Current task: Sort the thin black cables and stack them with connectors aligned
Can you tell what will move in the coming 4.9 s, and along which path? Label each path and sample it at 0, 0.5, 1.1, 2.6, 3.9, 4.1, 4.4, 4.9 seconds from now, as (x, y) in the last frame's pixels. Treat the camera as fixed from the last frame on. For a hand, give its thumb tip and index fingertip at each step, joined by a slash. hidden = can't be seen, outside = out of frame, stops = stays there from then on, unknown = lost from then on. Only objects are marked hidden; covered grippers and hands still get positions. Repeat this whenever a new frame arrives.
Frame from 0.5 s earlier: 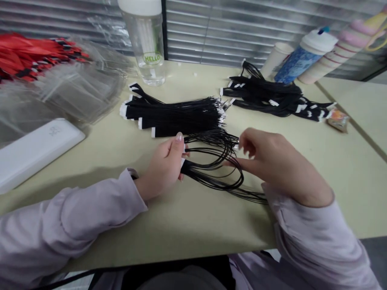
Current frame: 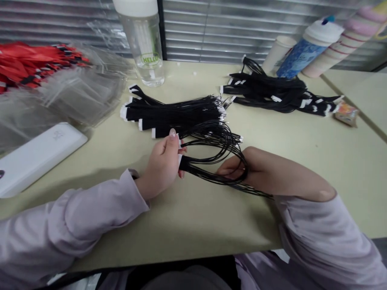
looped black cable bundle with white connectors: (212, 168) (213, 169) (214, 169) (215, 171) (212, 182) (213, 174) (213, 170) (214, 173)
left hand: (176, 130)/(184, 146) (176, 131)/(183, 146) (179, 132)/(185, 148) (187, 136)/(188, 157) (194, 142)/(189, 163) (188, 138)/(188, 155) (182, 133)/(185, 150) (183, 133)/(186, 151)

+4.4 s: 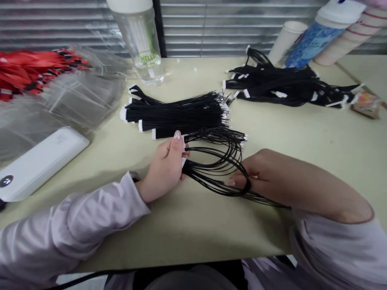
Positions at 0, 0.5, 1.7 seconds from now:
left hand: (181, 133)/(186, 151) (182, 133)/(187, 152) (190, 144)/(189, 160)
right hand: (233, 177)/(254, 190) (201, 170)/(207, 181) (221, 153)/(223, 162)

